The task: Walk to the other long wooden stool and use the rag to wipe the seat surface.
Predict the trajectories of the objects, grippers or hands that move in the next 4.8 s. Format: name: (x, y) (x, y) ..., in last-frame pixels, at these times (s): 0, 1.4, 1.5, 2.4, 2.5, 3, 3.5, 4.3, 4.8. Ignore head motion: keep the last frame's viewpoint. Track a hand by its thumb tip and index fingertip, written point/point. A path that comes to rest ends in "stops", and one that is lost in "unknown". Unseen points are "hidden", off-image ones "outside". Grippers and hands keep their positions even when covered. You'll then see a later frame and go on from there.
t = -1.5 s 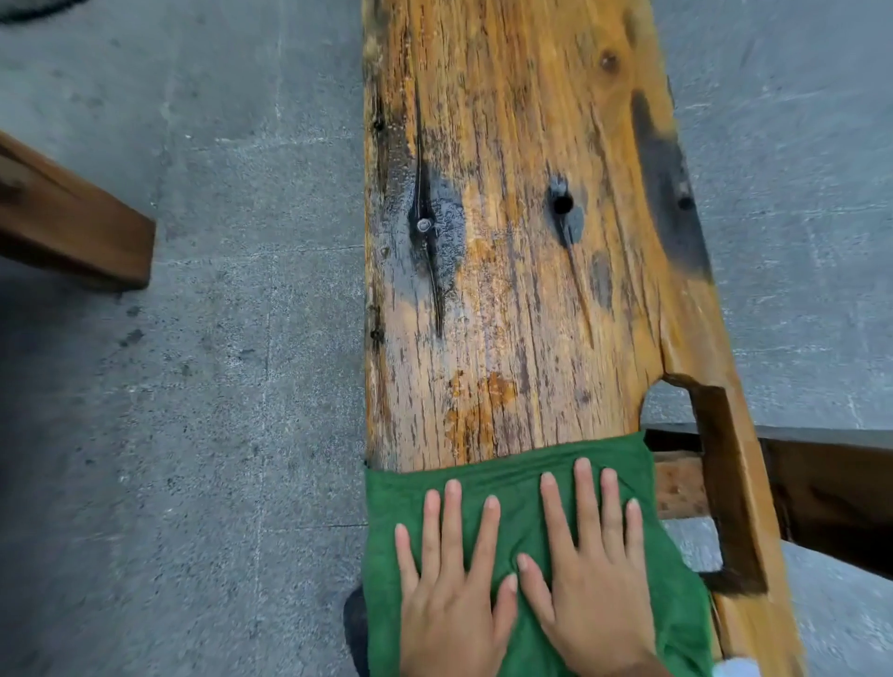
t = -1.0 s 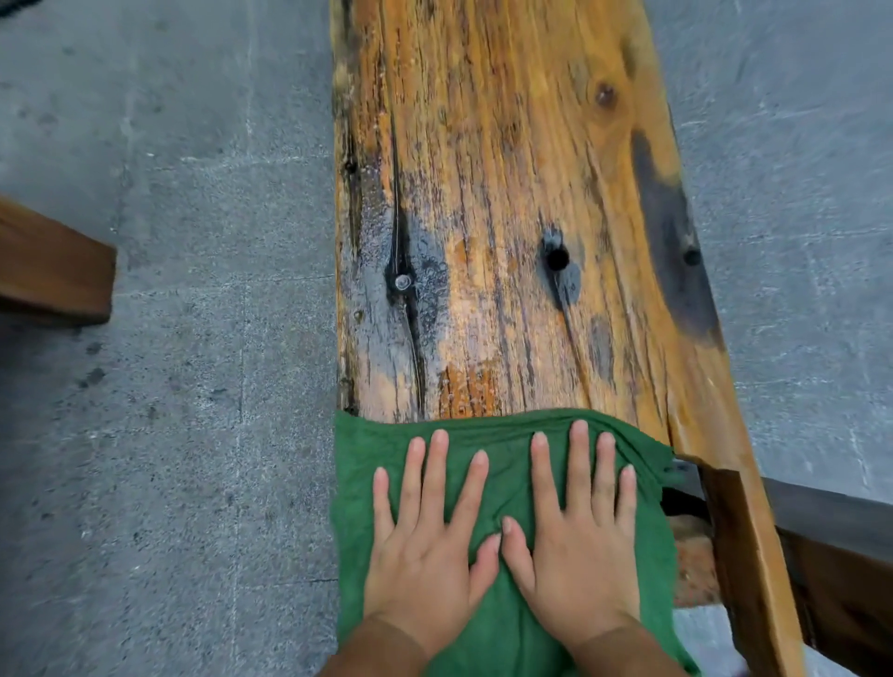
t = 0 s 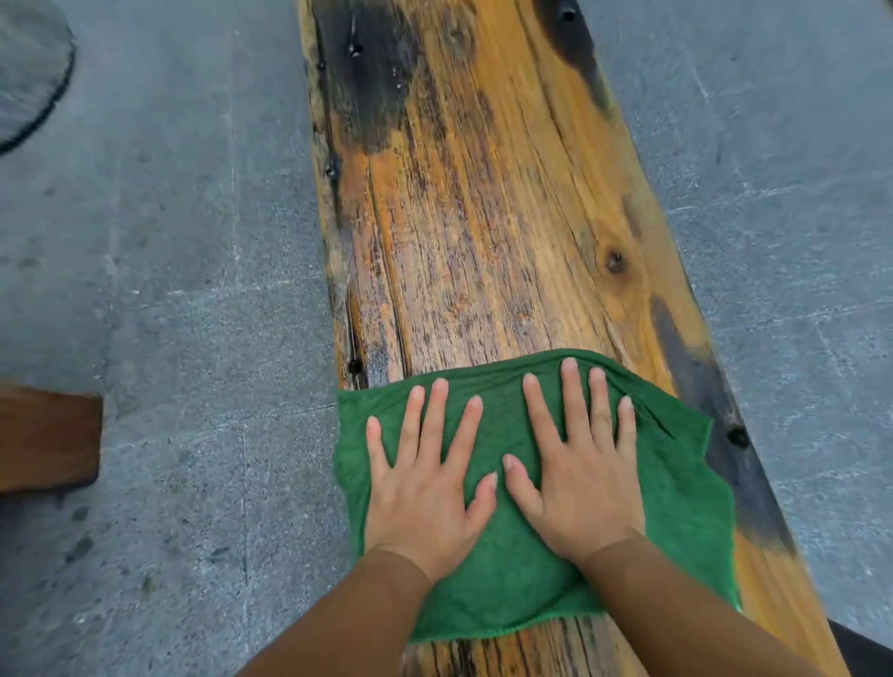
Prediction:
green cloth rag: (533, 496) (452, 249) (446, 221) (424, 88) (420, 74) (412, 18) outside outside outside
left hand: (486, 477)/(466, 404) (427, 235)/(416, 187) (422, 200)/(411, 154) (401, 74)/(391, 42) (397, 61)/(388, 29) (397, 6)/outside outside outside outside
right hand: (511, 458)/(536, 381) (444, 221)/(469, 166) (441, 190)/(465, 139) (418, 68)/(438, 22) (413, 50)/(434, 7) (413, 5)/outside outside outside outside

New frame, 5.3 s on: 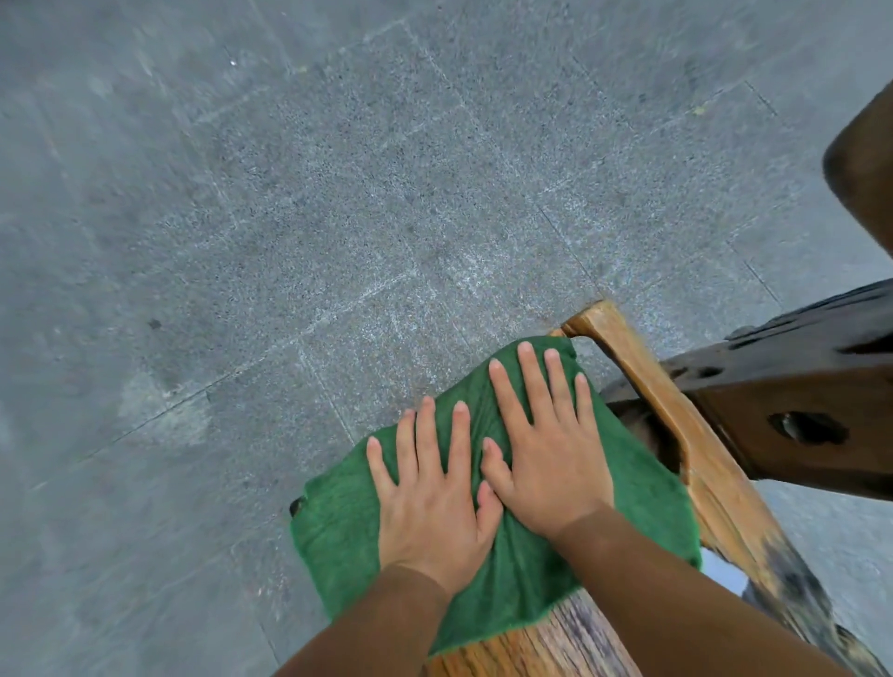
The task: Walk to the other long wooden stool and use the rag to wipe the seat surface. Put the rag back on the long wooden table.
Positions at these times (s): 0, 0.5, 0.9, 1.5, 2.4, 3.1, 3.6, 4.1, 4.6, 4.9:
green cloth rag: (495, 503) (503, 504) (505, 509) (183, 602) hidden hidden hidden hidden hidden hidden
left hand: (481, 486)/(454, 415) (446, 461)/(420, 398) (378, 463)/(368, 479) (1, 661)/outside unknown
right hand: (491, 445)/(503, 368) (502, 397)/(515, 343) (463, 390)/(496, 376) (108, 565)/(139, 557) unknown

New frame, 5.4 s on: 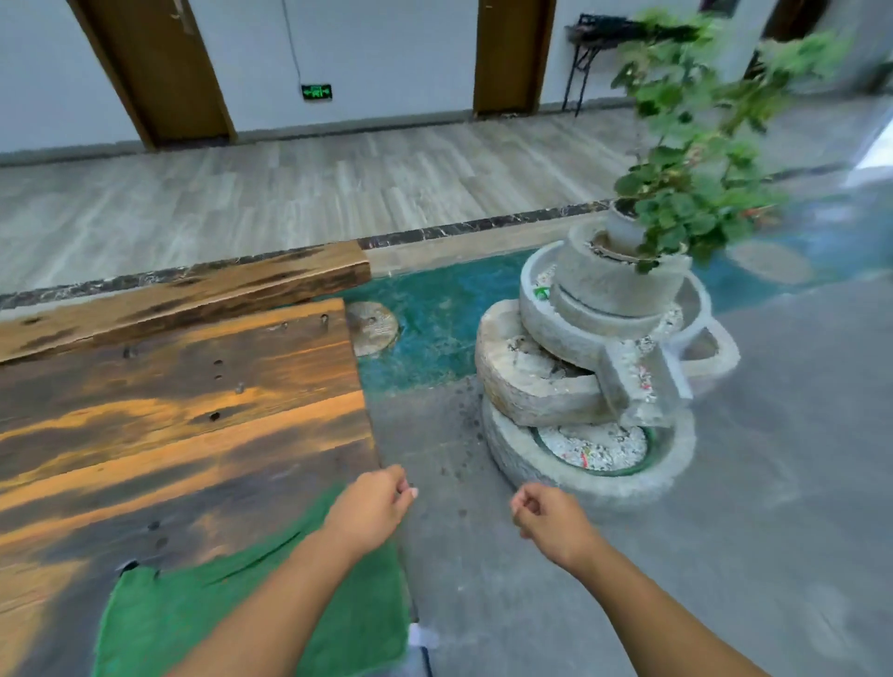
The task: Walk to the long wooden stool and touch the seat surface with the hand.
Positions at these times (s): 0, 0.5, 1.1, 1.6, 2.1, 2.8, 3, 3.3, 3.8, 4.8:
left hand: (416, 487)/(405, 494) (802, 462)/(780, 465) outside outside unknown
right hand: (519, 515)/(519, 524) outside outside outside unknown

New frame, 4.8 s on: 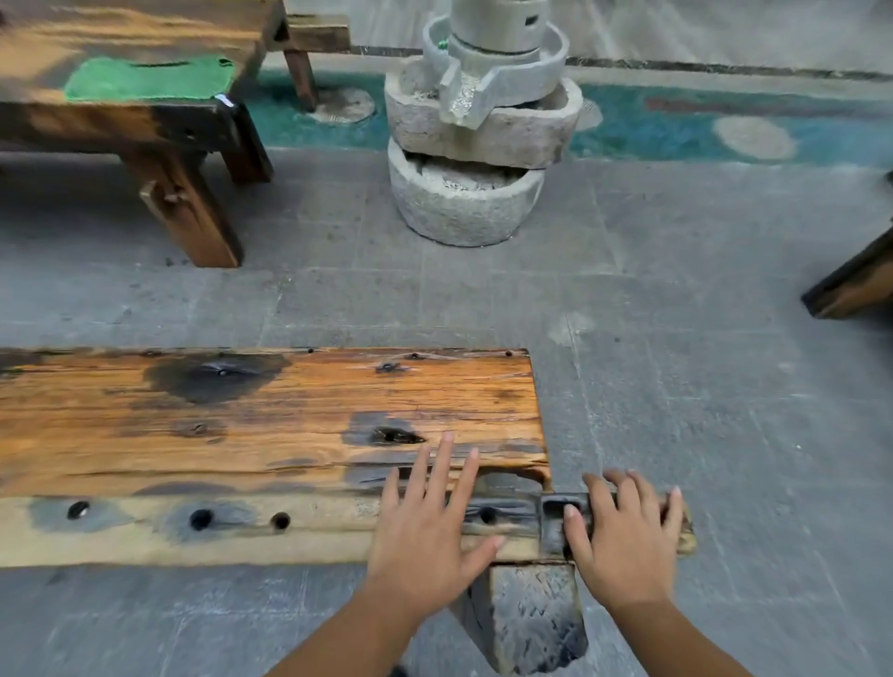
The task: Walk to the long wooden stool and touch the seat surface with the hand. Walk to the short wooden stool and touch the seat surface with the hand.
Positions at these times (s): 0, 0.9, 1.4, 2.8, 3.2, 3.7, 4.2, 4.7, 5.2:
left hand: (507, 531)/(474, 450) (510, 516)/(454, 471) (521, 473)/(469, 436) unknown
right hand: (573, 512)/(589, 497) (586, 478)/(597, 479) (583, 448)/(597, 452) outside unknown

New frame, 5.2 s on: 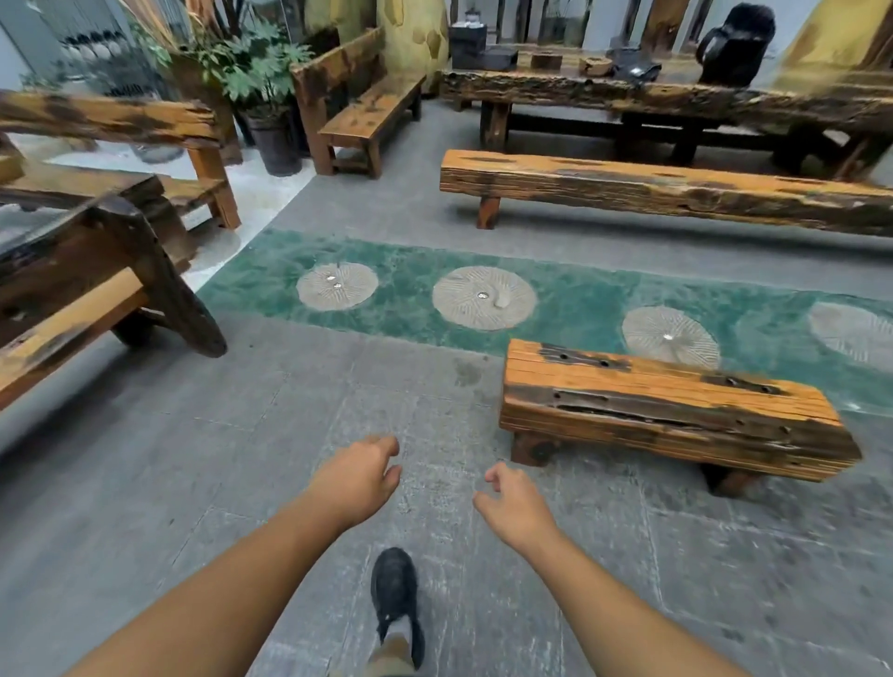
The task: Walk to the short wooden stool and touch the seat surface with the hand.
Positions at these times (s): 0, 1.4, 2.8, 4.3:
left hand: (398, 463)/(393, 449) (638, 211)/(636, 215) (583, 352)/(599, 373) (631, 380)/(651, 402)
right hand: (474, 494)/(484, 481) (643, 249)/(647, 255) (564, 349)/(551, 373) (575, 366)/(559, 389)

